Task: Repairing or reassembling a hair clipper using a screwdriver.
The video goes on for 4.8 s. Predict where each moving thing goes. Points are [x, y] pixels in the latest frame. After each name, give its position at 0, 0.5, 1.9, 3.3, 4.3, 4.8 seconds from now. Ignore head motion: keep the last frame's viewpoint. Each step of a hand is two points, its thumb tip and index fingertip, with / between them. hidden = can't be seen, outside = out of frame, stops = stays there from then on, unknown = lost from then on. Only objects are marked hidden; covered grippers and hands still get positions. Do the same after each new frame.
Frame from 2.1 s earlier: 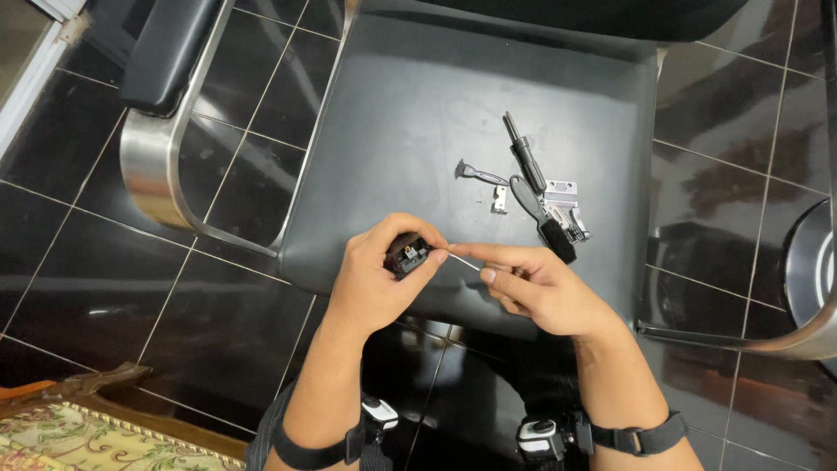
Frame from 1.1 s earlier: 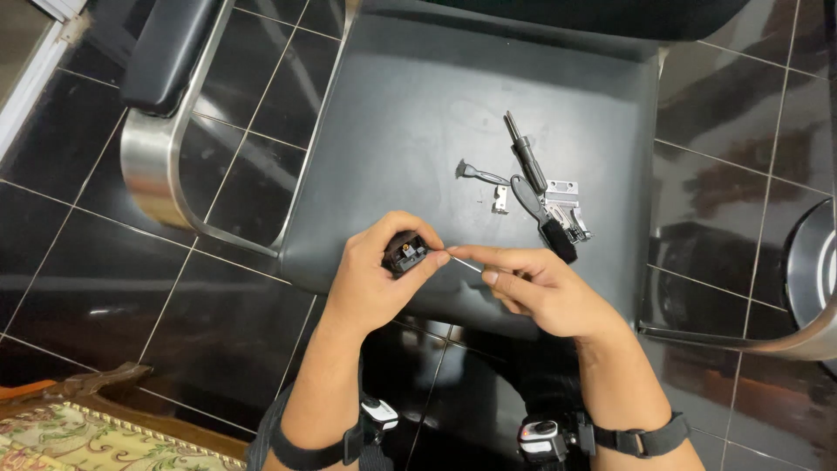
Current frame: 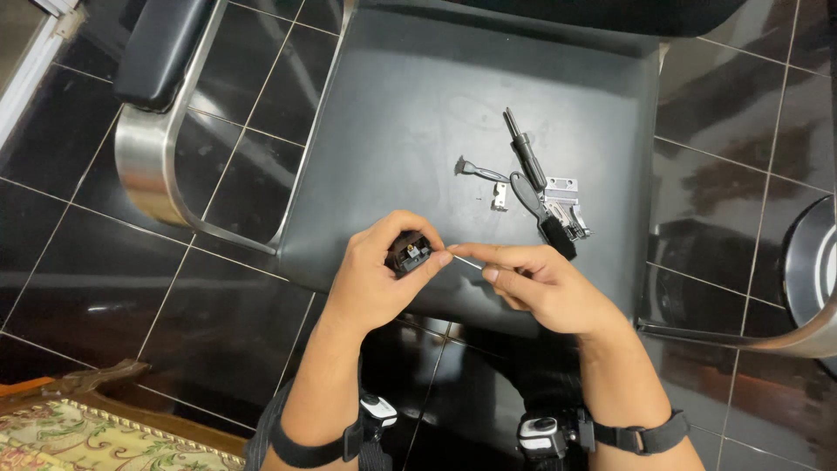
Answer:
black hair clipper body: [409, 253] [407, 251] [422, 245] [430, 251] [428, 252] [424, 253]
left hand: [449, 254]/[429, 240] [443, 246]/[423, 235] [445, 251]/[439, 229] [449, 256]/[448, 237] [453, 258]/[444, 242] [453, 260]/[442, 245]
right hand: [487, 276]/[454, 251] [492, 267]/[462, 239] [488, 295]/[452, 239] [494, 290]/[461, 250] [484, 281]/[472, 258] [481, 282]/[470, 261]

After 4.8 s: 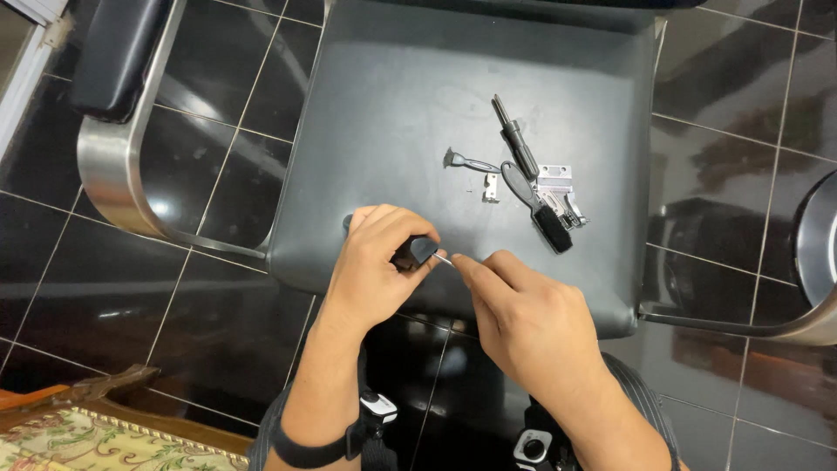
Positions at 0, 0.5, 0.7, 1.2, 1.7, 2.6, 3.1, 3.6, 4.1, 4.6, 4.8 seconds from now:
right hand: [470, 280]/[458, 259] [466, 280]/[457, 260] [468, 282]/[458, 260] [469, 282]/[459, 260] [469, 279]/[475, 272] [473, 284]/[477, 273] [475, 284]/[475, 270] [466, 283]/[467, 270] stops

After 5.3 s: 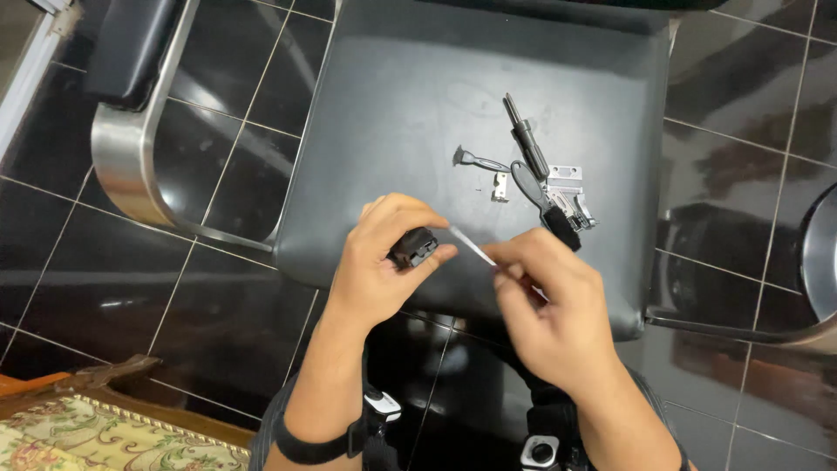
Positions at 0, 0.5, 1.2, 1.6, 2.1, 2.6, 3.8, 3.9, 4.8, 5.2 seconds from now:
black hair clipper body: [412, 247] [409, 249] [405, 249] [401, 248] [403, 251] [423, 258] [432, 266] stops
red-handled screwdriver: [487, 258] [507, 234] [502, 207] [483, 231] [536, 224] [520, 283] [524, 266] [528, 264] [540, 262] [546, 261]
left hand: [455, 253]/[440, 225] [451, 252]/[437, 228] [452, 257]/[422, 240] [443, 242]/[433, 213] [449, 248]/[425, 235] [459, 261]/[438, 245] [470, 272]/[452, 253] stops
right hand: [503, 275]/[487, 253] [541, 271]/[496, 199] [512, 233]/[511, 207] [499, 292]/[467, 220] [554, 227]/[528, 217] [512, 285]/[505, 264] [512, 268]/[511, 254] [517, 264]/[516, 251] [539, 265]/[529, 256] [542, 262]/[534, 253]

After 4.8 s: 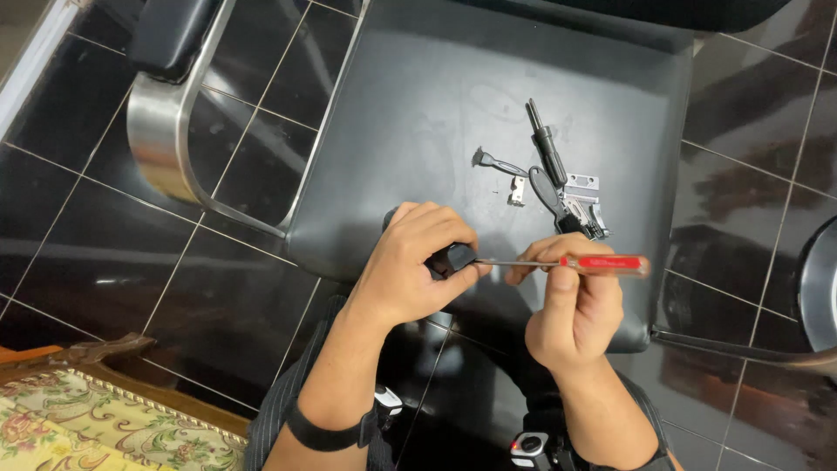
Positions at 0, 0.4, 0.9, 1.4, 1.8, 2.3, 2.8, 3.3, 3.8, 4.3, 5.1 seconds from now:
black hair clipper body: [449, 259] [450, 259] [449, 257] [445, 254] [446, 254] [477, 244] [489, 243] [481, 251] [481, 251] [481, 250] [458, 244]
red-handled screwdriver: [562, 263] [568, 262] [575, 252] [499, 251] [500, 247] [511, 255] [521, 257] [523, 257] [521, 256] [523, 256] [523, 245]
left hand: [487, 271]/[469, 250] [487, 270]/[470, 251] [485, 266]/[469, 251] [481, 259]/[464, 246] [480, 261]/[467, 243] [508, 237]/[495, 222] [509, 248]/[505, 224] [499, 256]/[496, 235] [492, 254]/[493, 229] [495, 243]/[495, 226] [490, 240]/[484, 226]
right hand: [562, 265]/[551, 256] [565, 263]/[556, 254] [586, 252]/[565, 252] [519, 246]/[501, 240] [505, 260]/[502, 233] [511, 229]/[490, 224] [524, 222]/[503, 230] [523, 219]/[482, 216] [521, 218]/[481, 214] [520, 220]/[482, 208] [495, 235]/[484, 238]

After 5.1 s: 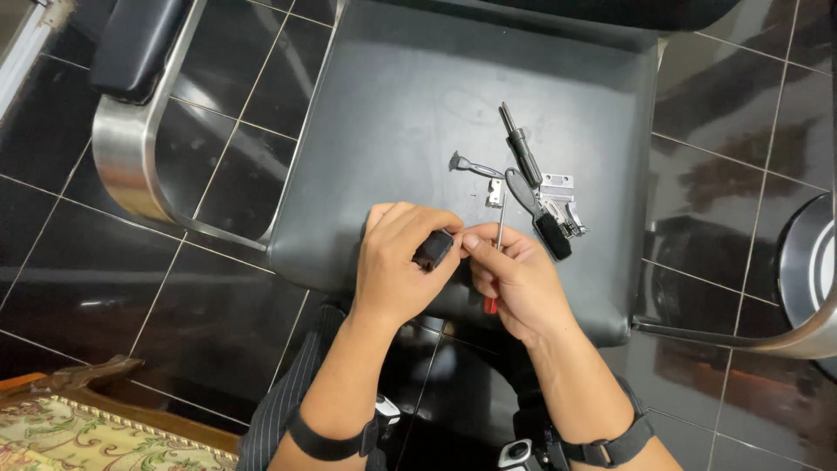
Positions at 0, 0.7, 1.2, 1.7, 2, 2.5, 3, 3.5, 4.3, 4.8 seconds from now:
black hair clipper body: [432, 249] [425, 252] [390, 240] [391, 241] [390, 241] [391, 244] stops
red-handled screwdriver: [498, 246] [499, 246] [457, 244] [457, 249] [462, 256] hidden hidden hidden hidden hidden
left hand: [463, 243]/[455, 229] [457, 246]/[450, 231] [427, 231]/[418, 214] [427, 232]/[419, 218] [425, 234]/[420, 219] [427, 237]/[422, 223] [427, 240]/[423, 225] stops
right hand: [470, 237]/[460, 241] [470, 244]/[464, 256] [468, 258]/[442, 223] [476, 267]/[441, 229] [476, 268]/[439, 231] [479, 268]/[441, 235] stops

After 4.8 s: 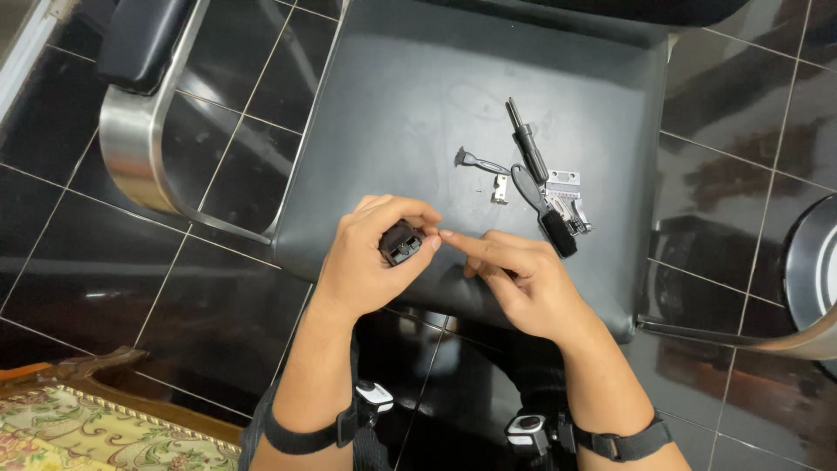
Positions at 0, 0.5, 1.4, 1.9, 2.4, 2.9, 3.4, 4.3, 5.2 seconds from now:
black hair clipper body: [400, 242] [401, 240] [405, 243] [404, 242] [404, 242] [405, 243] [397, 236] [424, 235] [429, 234]
red-handled screwdriver: hidden [467, 247] [465, 245] [466, 245] [466, 245] [467, 244] [467, 246] [489, 272] [490, 273]
left hand: [437, 239]/[433, 220] [438, 239]/[434, 220] [442, 236]/[431, 229] [441, 236]/[432, 228] [442, 237]/[434, 229] [441, 236]/[432, 228] [433, 218]/[416, 220] [450, 224]/[435, 222] [456, 228]/[439, 220]
right hand: [491, 267]/[449, 234] [487, 259]/[453, 232] [486, 263]/[452, 227] [484, 264]/[451, 224] [487, 261]/[453, 227] [489, 264]/[453, 227] [486, 266]/[453, 231] [480, 275]/[443, 229] [475, 275]/[448, 230]

